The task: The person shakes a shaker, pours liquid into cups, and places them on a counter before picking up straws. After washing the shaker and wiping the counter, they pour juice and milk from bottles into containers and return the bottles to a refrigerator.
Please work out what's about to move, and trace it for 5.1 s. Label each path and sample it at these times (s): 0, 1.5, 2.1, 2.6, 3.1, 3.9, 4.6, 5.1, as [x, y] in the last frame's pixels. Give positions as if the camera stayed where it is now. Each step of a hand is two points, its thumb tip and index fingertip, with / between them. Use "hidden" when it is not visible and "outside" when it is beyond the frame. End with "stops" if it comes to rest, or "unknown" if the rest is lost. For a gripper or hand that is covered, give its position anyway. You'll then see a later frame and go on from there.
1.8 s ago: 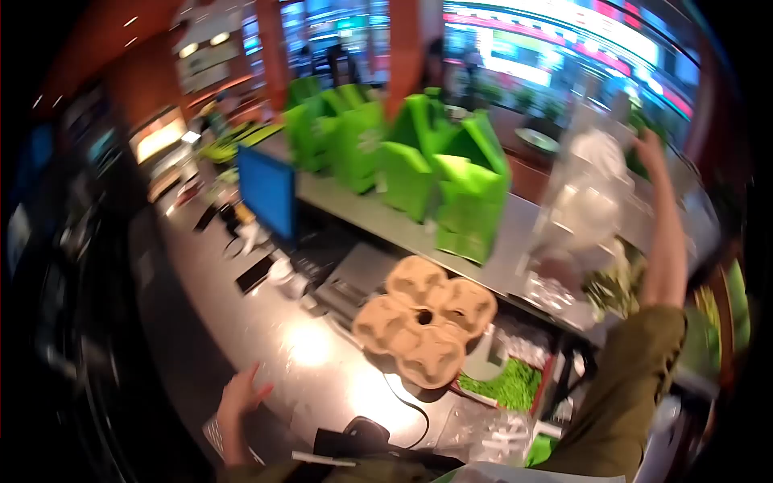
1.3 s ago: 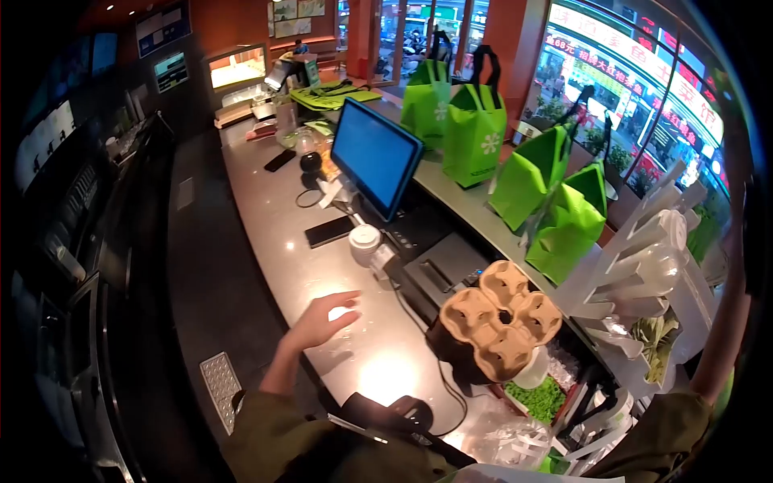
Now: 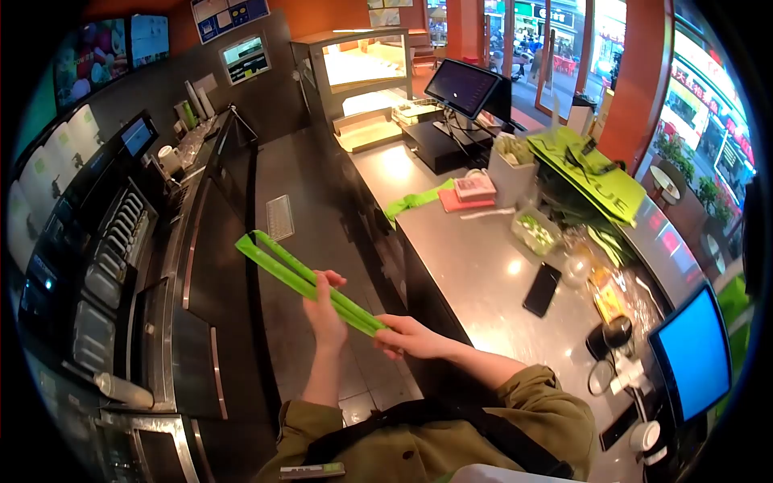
green wrapped straws: [308, 284] [450, 77] [458, 94] [453, 96] hidden hidden hidden hidden
clear shaker cup: [128, 392] [128, 392] [128, 392] [128, 392] [128, 392] [128, 392] [126, 390] [122, 430]
clear domed shaker lid: [105, 383] [105, 383] [105, 383] [105, 383] [105, 383] [105, 383] [103, 381] [98, 423]
left hand: [322, 281]/[326, 273] [310, 120]/[309, 124] [321, 119]/[318, 123] [311, 112]/[307, 114] [334, 109]/[337, 106] [197, 248]/[189, 260] [140, 414]/[139, 421] [114, 428]/[102, 440]
right hand: [378, 327]/[378, 340] [450, 91]/[452, 92] [461, 103]/[466, 101] [456, 100]/[463, 99] [404, 85]/[400, 81] [190, 263]/[185, 270] [112, 389]/[98, 367] [91, 420]/[91, 422]

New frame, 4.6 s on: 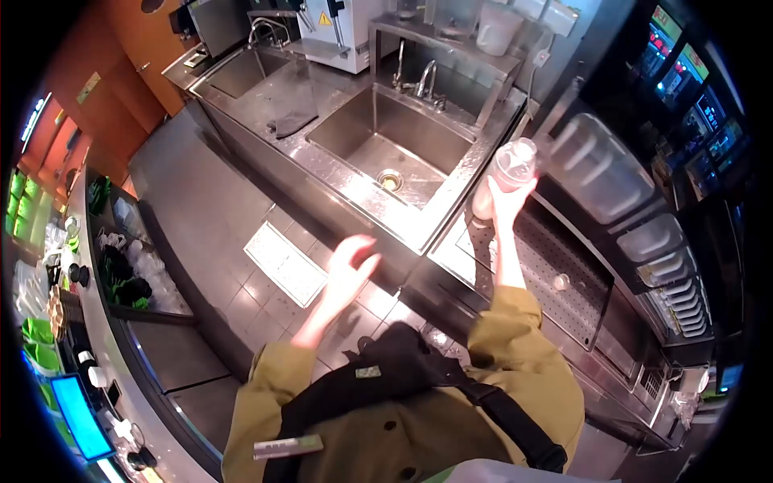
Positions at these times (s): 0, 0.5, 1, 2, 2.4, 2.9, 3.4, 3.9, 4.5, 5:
clear shaker cup: [493, 191] [394, 80] [377, 86] [362, 120] [366, 115] [380, 128] [414, 149] [422, 141] [370, 123] [412, 148]
clear domed shaker lid: [516, 161] [407, 57] [414, 81] [394, 178] [391, 167] [414, 156] [538, 228] [532, 231] stops
small clear shaker cap: [562, 283] hidden hidden hidden hidden hidden hidden [547, 281] [398, 167] [448, 127]
left hand: [377, 259]/[372, 242] [428, 138]/[419, 92] [388, 115]/[392, 105] [364, 126]/[373, 132] [368, 122]/[376, 129] [387, 114]/[378, 112] [417, 157]/[409, 125] [421, 156]/[417, 124] [369, 133]/[365, 103] [404, 152]/[407, 123]
right hand: [489, 179]/[536, 172] [445, 95]/[455, 87] [427, 112]/[440, 99] [409, 185]/[402, 180] [404, 170]/[397, 167] [407, 157]/[420, 159] [537, 225]/[554, 237] [543, 262]/[558, 276] [397, 157]/[413, 157] [437, 120]/[454, 120]

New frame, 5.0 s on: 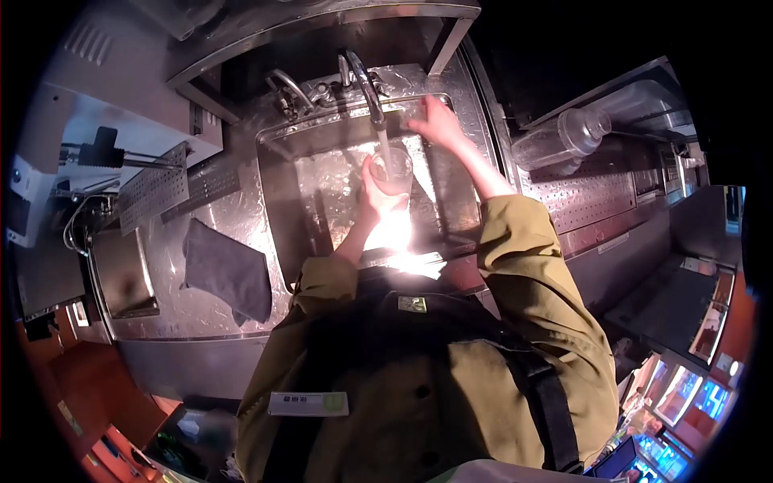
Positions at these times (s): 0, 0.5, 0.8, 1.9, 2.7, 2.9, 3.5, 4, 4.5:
clear shaker cup: [390, 169] [402, 184] [378, 171] [433, 205] [588, 165] stops
clear domed shaker lid: [568, 163] [568, 163] [568, 163] [510, 215] [620, 161] stops
dark gray cloth: [228, 270] [228, 270] [228, 270] [228, 270] [228, 270] [229, 266] [243, 277] [555, 232] [626, 215]
left hand: [406, 198]/[371, 158] [398, 194]/[383, 163] [404, 197]/[366, 160] [415, 191]/[441, 210] [358, 220]/[349, 208] [225, 264]/[214, 262] [229, 292]/[228, 277] [564, 252]/[566, 230] [632, 226]/[634, 210]
right hand: [409, 125]/[424, 103] [464, 166]/[478, 137] [584, 176]/[598, 172] [513, 238]/[533, 193] [598, 171]/[635, 177] [574, 188]/[590, 177] [413, 133]/[409, 111] [597, 327]/[599, 319] [604, 303]/[603, 297]

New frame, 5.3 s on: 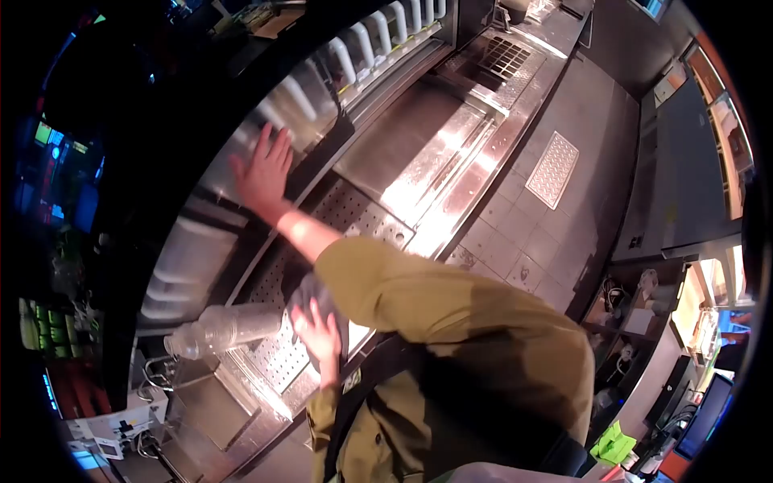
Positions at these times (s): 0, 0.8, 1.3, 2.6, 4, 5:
dark gray cloth: [316, 319] [302, 334] [302, 329] [296, 351] stops
white-lidded container of red juice: hidden [364, 45] [341, 66] [391, 214] [338, 251] [343, 272]
white-lidded container of pale juice: hidden [433, 6] [433, 6] [433, 6] [436, 4] [542, 45]
sliding glass fridge door: [260, 151] [243, 171] [249, 159] stops
left hand: [332, 316]/[312, 301] [303, 351]/[287, 341] [304, 348]/[287, 340] [322, 277]/[309, 263] [350, 257]/[314, 230] [344, 255]/[306, 239]
right hand: [234, 158]/[270, 123] [228, 202]/[246, 159] [326, 38]/[330, 56] [459, 230]/[471, 238] outside [581, 76]/[584, 90]

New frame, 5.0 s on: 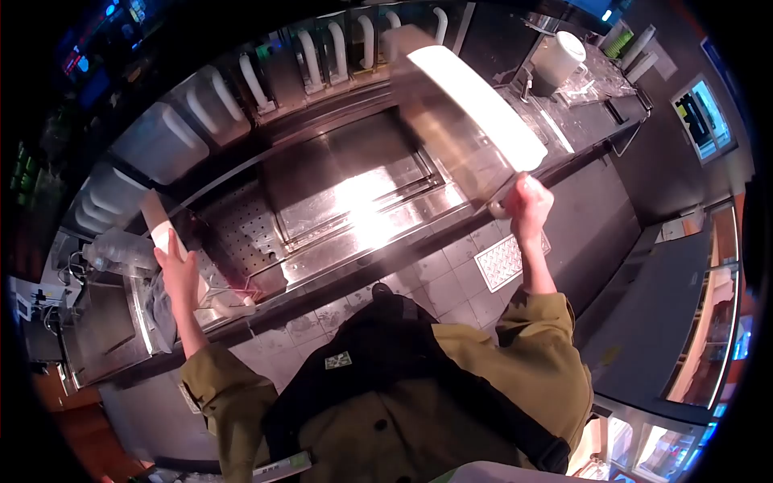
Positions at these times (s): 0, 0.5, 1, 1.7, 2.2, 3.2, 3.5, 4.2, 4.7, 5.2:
white-lidded container of red juice: [193, 266] [187, 261] [187, 260] [178, 254] stops
white-lidded container of pale juice: [465, 121] [250, 258] [203, 242] [195, 235] [191, 228] stops
sliding glass fridge door: hidden hidden hidden hidden hidden [377, 41] [328, 51] [216, 103] [190, 139] [223, 112]
left hand: [190, 254]/[169, 229] [180, 248]/[174, 235] [204, 249]/[187, 224] [208, 250]/[187, 225] [204, 249]/[184, 226] stops
right hand: [519, 181]/[516, 199] [301, 282]/[306, 282] [234, 279]/[242, 281] [169, 160]/[146, 145] [195, 131]/[168, 123] [411, 49]/[405, 25] [191, 134]/[177, 135] [266, 83]/[245, 66] [236, 107]/[215, 96] [221, 103]/[198, 93]

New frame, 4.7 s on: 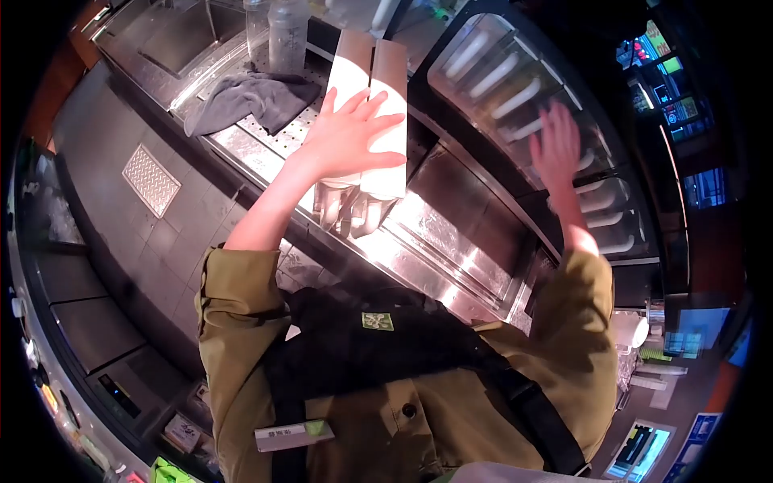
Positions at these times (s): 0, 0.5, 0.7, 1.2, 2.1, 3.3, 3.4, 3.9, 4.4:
clear shaker cup: [287, 43] [287, 43] [287, 43] [277, 31] [282, 22] outside outside hidden hidden
clear domed shaker lid: [289, 11] [289, 11] [289, 11] [284, 2] [296, 9] outside outside hidden hidden
white-lidded container of red juice: [347, 115] [347, 115] [344, 111] [341, 99] [341, 99] [337, 135] [307, 132] [120, 164] [48, 175]
white-lidded container of pale juice: [388, 121] [388, 121] [387, 117] [377, 97] [377, 97] [383, 125] [357, 113] [120, 118] [36, 162]
sliding glass fridge door: [507, 99] [535, 125] [529, 122] hidden hidden hidden hidden hidden hidden
left hand: [398, 162]/[395, 114] [398, 162]/[395, 115] [398, 163]/[399, 109] [261, 46]/[254, 38] [291, 33]/[274, 5] [340, 54]/[348, 44] [296, 47]/[300, 38] [73, 177]/[81, 176] [26, 216]/[31, 210]
right hand: [535, 132]/[545, 108] [524, 105]/[531, 79] [478, 63]/[474, 44] outside [524, 100]/[526, 66] [371, 215]/[379, 224] [367, 208]/[379, 214] [174, 126]/[181, 112] [64, 121]/[67, 115]

